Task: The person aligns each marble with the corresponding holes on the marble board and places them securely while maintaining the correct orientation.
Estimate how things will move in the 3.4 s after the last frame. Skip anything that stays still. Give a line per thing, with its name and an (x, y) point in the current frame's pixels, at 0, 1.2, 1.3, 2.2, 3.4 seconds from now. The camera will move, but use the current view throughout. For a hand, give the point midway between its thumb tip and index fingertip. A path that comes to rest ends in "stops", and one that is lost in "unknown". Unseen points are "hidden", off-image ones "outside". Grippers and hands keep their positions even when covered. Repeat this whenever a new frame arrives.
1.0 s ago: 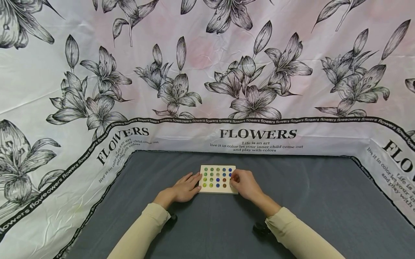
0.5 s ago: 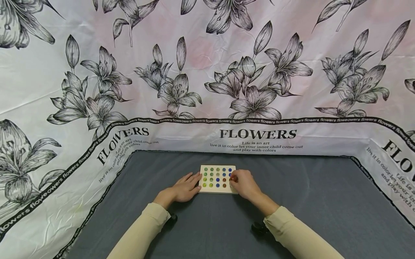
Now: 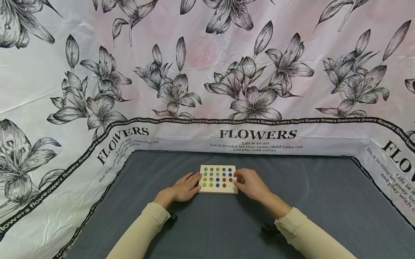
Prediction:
dark red glass marble: hidden (243, 178) (243, 178) (241, 179) (234, 181)

